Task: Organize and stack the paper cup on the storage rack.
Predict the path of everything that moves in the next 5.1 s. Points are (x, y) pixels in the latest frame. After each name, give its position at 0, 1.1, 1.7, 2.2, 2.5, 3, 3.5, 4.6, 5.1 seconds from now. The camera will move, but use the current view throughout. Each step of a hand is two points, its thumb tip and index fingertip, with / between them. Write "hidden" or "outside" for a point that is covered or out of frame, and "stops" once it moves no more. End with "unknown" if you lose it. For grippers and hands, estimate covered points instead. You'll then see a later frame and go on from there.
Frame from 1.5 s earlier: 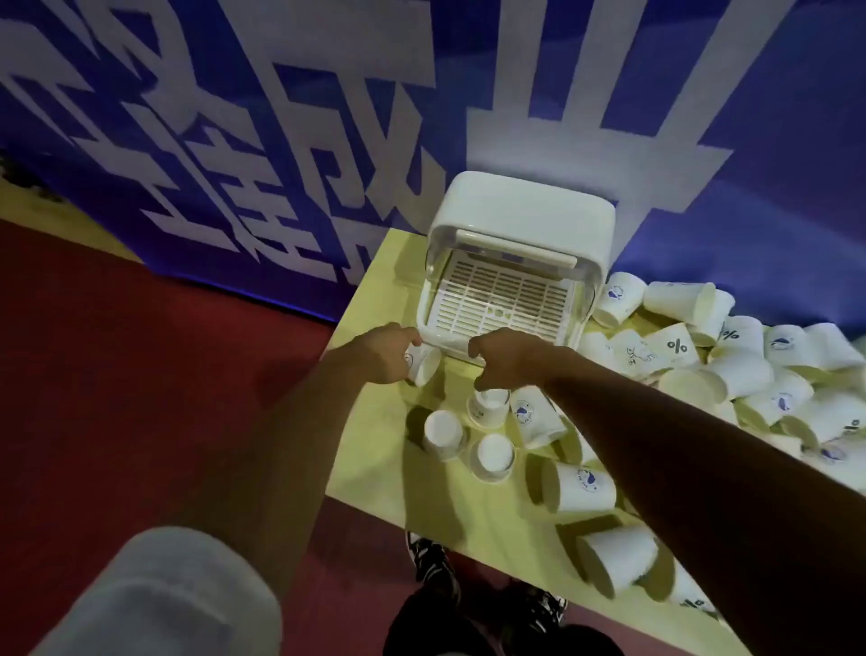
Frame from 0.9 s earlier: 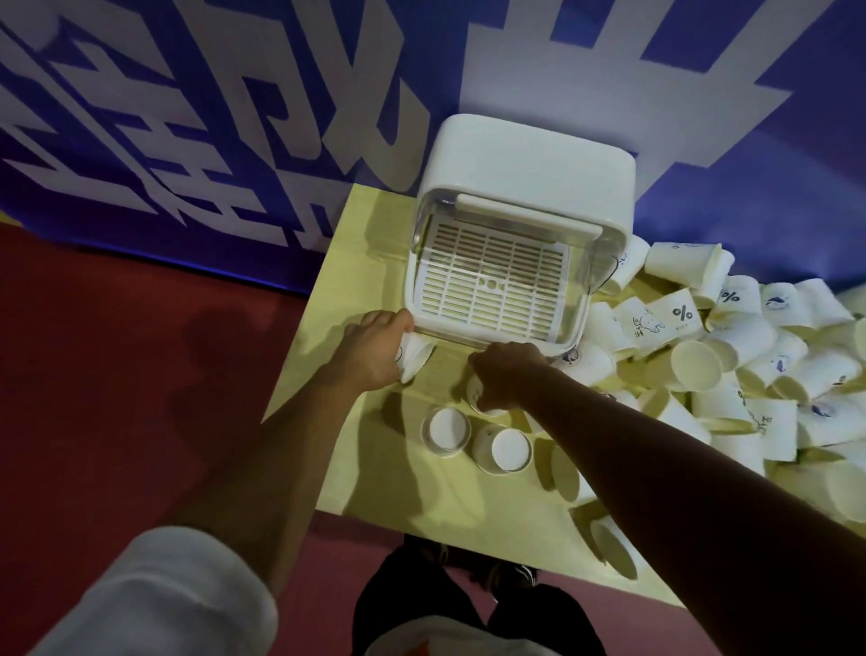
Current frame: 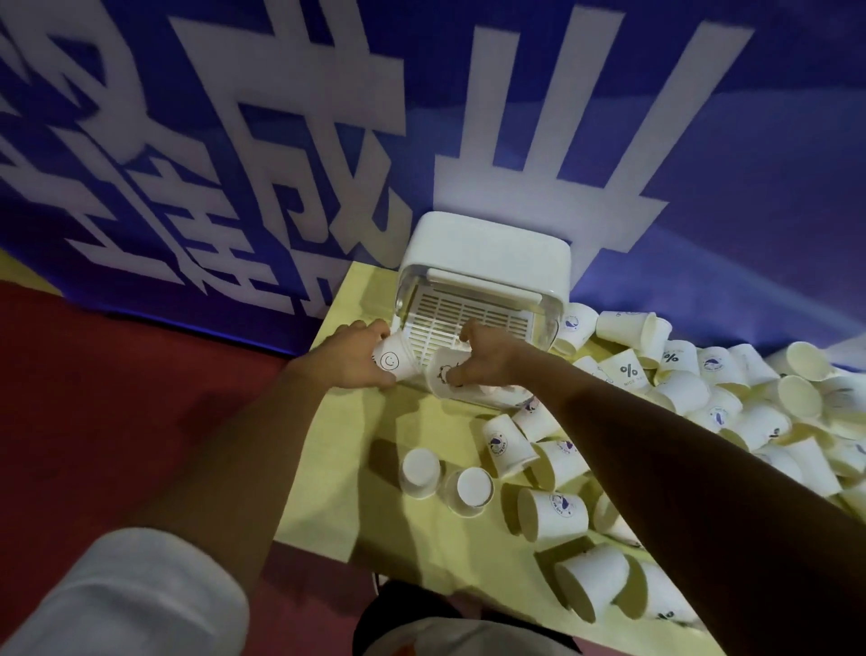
white paper cup with dark print: (394, 357) (424, 319) (430, 316) (430, 325) (430, 322) (457, 307) (431, 318) (419, 336) (424, 347)
white paper cup with line drawing: (449, 371) (471, 353) (479, 347) (482, 341) (472, 335) (465, 320) (418, 311) (421, 329) (422, 334)
left hand: (392, 381)/(388, 340) (422, 355)/(409, 303) (425, 350)/(423, 310) (424, 361)/(425, 312) (428, 356)/(428, 311) (462, 332)/(449, 293) (425, 332)/(407, 291) (443, 377)/(435, 353) (439, 467)/(432, 428)
right hand: (445, 379)/(463, 339) (459, 367)/(486, 342) (463, 364)/(490, 341) (469, 362)/(498, 333) (465, 359)/(488, 324) (454, 349)/(466, 294) (479, 366)/(477, 329) (492, 403)/(493, 372) (443, 472)/(460, 431)

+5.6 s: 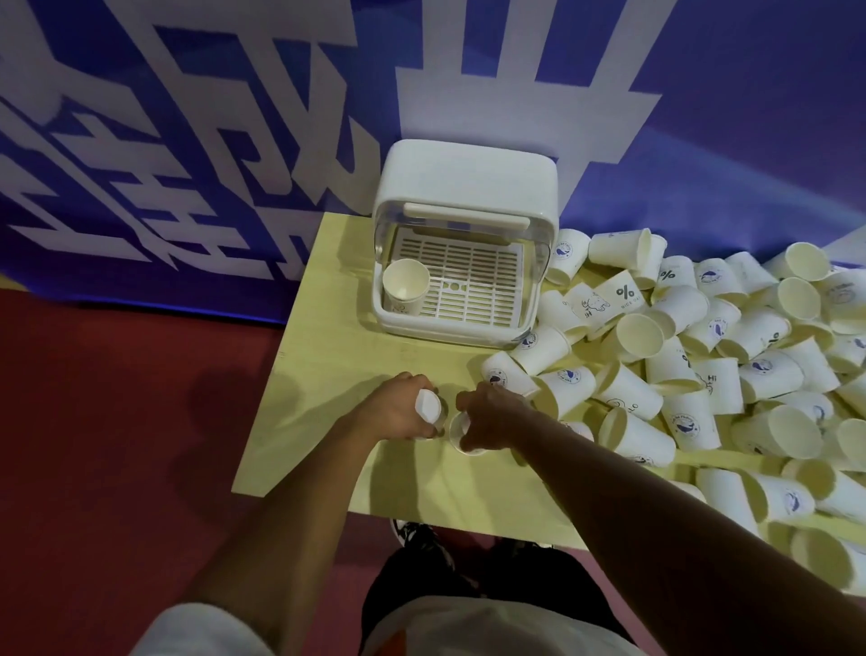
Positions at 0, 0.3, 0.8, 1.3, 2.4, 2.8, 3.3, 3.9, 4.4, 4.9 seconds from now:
white paper cup with black lettering: (429, 408) (419, 387) (393, 306) (383, 303) (393, 261) (406, 266) (420, 261) (424, 266) (420, 263) (408, 280)
white paper cup with small print: (468, 433) (472, 411) (451, 318) (446, 283) (453, 289) (453, 289) (454, 282) (463, 294) (467, 292) (458, 279)
left hand: (437, 433)/(434, 388) (428, 394)/(413, 367) (396, 316)/(368, 293) (389, 312)/(366, 257) (410, 280)/(372, 234) (410, 289)/(382, 249) (418, 283)/(398, 237) (428, 283)/(403, 244) (432, 279)/(405, 244) (420, 300)/(404, 257)
right hand: (462, 440)/(461, 402) (462, 412)/(464, 377) (457, 338)/(467, 284) (444, 292)/(475, 255) (440, 314)/(466, 270) (444, 316)/(467, 271) (443, 308)/(465, 265) (455, 320)/(475, 277) (457, 316)/(478, 273) (439, 302)/(469, 258)

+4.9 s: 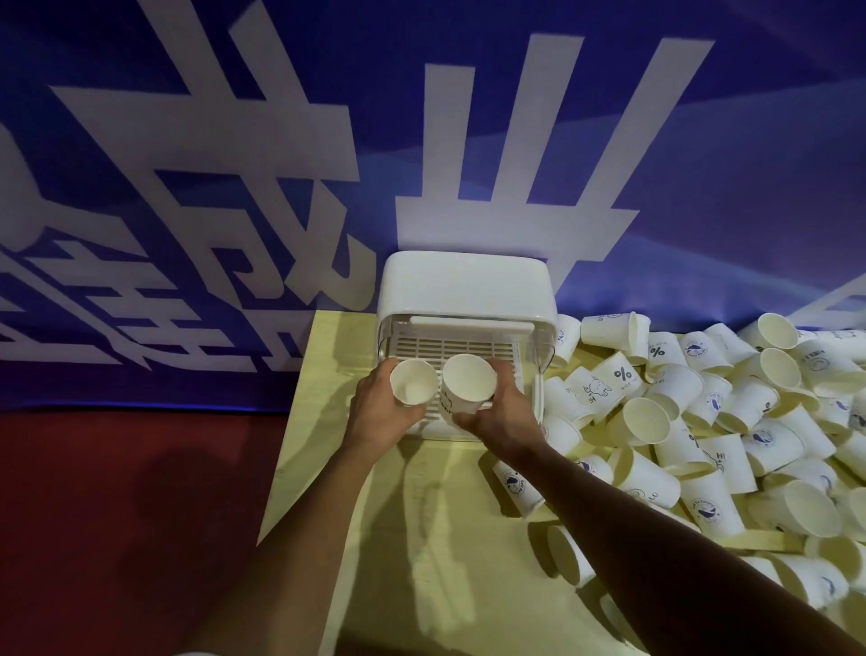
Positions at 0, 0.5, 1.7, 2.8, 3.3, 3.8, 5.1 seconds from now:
white paper cup with small print: (467, 383) (433, 369) (413, 377) stops
white paper cup: hidden hidden hidden (706, 392) (690, 384) (689, 380) (586, 383)
white paper cup with cream interior: hidden hidden hidden (832, 371) (814, 361) (786, 363) (653, 381)
left hand: (432, 410)/(410, 365) (402, 412)/(387, 373) (444, 401)/(443, 383) (700, 409)/(676, 379) (707, 402)/(680, 355) (705, 393)/(681, 350) (602, 409)/(578, 354)
right hand: (454, 414)/(479, 365) (417, 395)/(448, 352) (493, 429)/(504, 402) (775, 412)/(774, 390) (800, 369)/(812, 351) (776, 380)/(784, 349) (640, 407)/(631, 345)

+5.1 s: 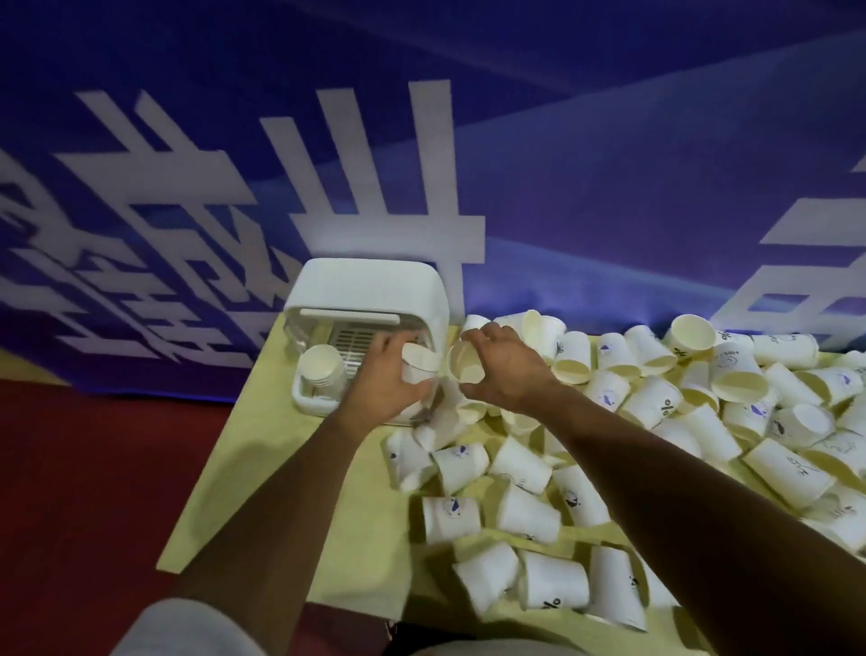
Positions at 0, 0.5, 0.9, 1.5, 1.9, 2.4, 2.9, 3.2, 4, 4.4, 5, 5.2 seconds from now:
white paper cup: (419, 364) (311, 348) (308, 351) (309, 364) hidden hidden hidden hidden hidden hidden hidden hidden
white paper cup with cream interior: (468, 361) (364, 363) (360, 366) (336, 352) (313, 348) (309, 353) (309, 365) stops
white paper cup with blue logo: (451, 518) (451, 518) (451, 518) (451, 518) (451, 518) (451, 518) (451, 518) (451, 518) (458, 518) (455, 517) (396, 458) (379, 440)
plain white paper cup: (486, 576) (486, 576) (486, 576) (486, 576) (486, 576) (486, 576) (486, 576) (486, 576) (474, 580) (467, 583) (448, 507) (438, 472)
left hand: (430, 386)/(417, 339) (326, 363)/(297, 328) (324, 366)/(294, 329) (322, 382)/(318, 347) (319, 368)/(304, 332) (319, 373)/(295, 344) (315, 391)/(302, 377) (368, 437)/(360, 425) (456, 543)/(452, 497) (450, 543)/(446, 496) (405, 477)/(392, 425) (386, 450)/(363, 418)
right hand: (458, 385)/(465, 332) (354, 385)/(362, 335) (348, 384)/(360, 341) (315, 368)/(337, 325) (310, 363)/(332, 330) (370, 409)/(379, 382) (412, 435)/(421, 409) (443, 462)/(449, 436) (499, 605)/(474, 556) (491, 624)/(464, 569) (442, 537)/(454, 490) (423, 497)/(443, 455)

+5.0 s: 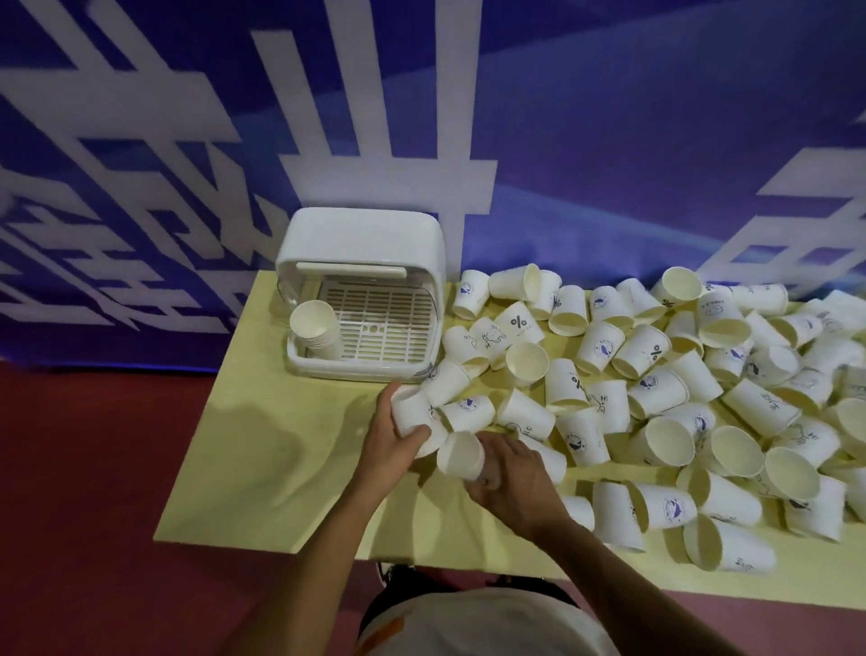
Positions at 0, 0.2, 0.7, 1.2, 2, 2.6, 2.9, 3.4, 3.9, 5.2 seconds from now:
white paper cup with blue logo: (413, 413) (392, 396) (318, 354) (280, 307) (300, 311) (287, 311) hidden hidden hidden hidden
plain white paper cup: (463, 457) (451, 424) (385, 376) (369, 360) (376, 369) (343, 332) (325, 321) (301, 309) (311, 319) (314, 324)
white paper cup with blue logo: (432, 436) (432, 436) (432, 436) (432, 436) (432, 436) (432, 436) (432, 436) (432, 436) (432, 436) (415, 414)
white paper cup with blue logo: (468, 414) (468, 414) (468, 414) (468, 414) (468, 414) (468, 414) (468, 414) (468, 414) hidden (451, 420)
left hand: (426, 430)/(407, 381) (403, 405)/(376, 375) (330, 365)/(295, 349) (302, 327)/(267, 300) (322, 331)/(289, 301) (352, 335)/(339, 302) (332, 324)/(305, 287) (315, 311)/(276, 285) (316, 326)/(282, 298) (399, 428)/(427, 399)
right hand: (465, 484)/(471, 441) (446, 448)/(461, 407) (378, 400)/(394, 360) (364, 381)/(376, 342) (366, 387)/(379, 350) (327, 357)/(346, 322) (350, 363)/(359, 320) (380, 384)/(382, 349) (403, 402)/(409, 368) (468, 447)/(454, 409)

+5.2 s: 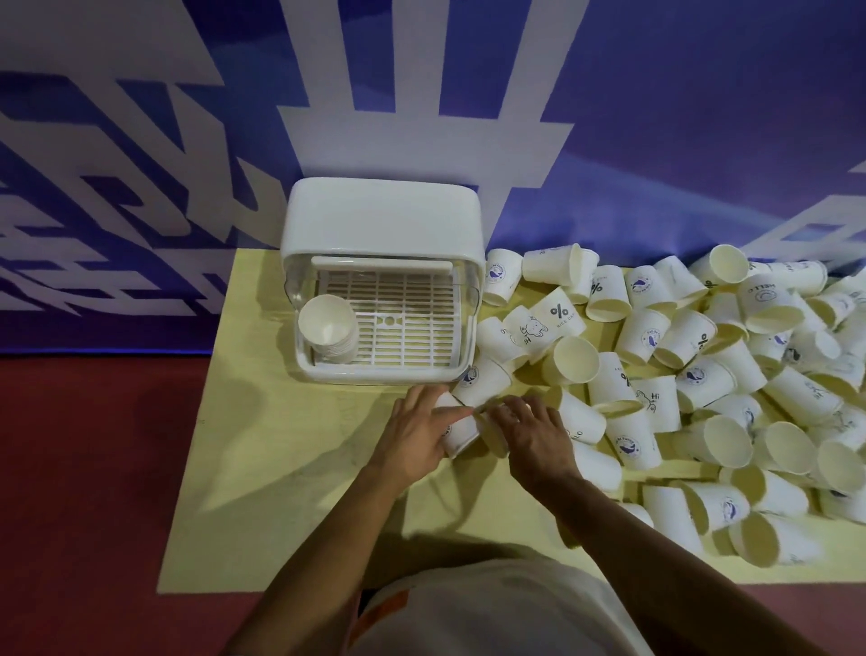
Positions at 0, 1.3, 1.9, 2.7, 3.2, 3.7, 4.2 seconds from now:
white paper cup with blue logo: (455, 425) (343, 323) (322, 322) (319, 332) hidden hidden hidden
white paper cup with blue logo: (497, 430) (467, 424) (461, 405) (402, 362) (307, 318) (314, 323) (321, 340)
left hand: (439, 443)/(469, 408) (368, 342)/(322, 304) (344, 344)/(299, 313) (398, 382)/(396, 326) (347, 327)/(292, 283) (353, 335)/(297, 293) (381, 354)/(339, 316)
right hand: (518, 459)/(498, 417) (477, 441)/(477, 393) (460, 416)/(469, 372) (406, 382)/(417, 327) (442, 392)/(427, 357) (469, 422)/(456, 393) (481, 454)/(470, 417)

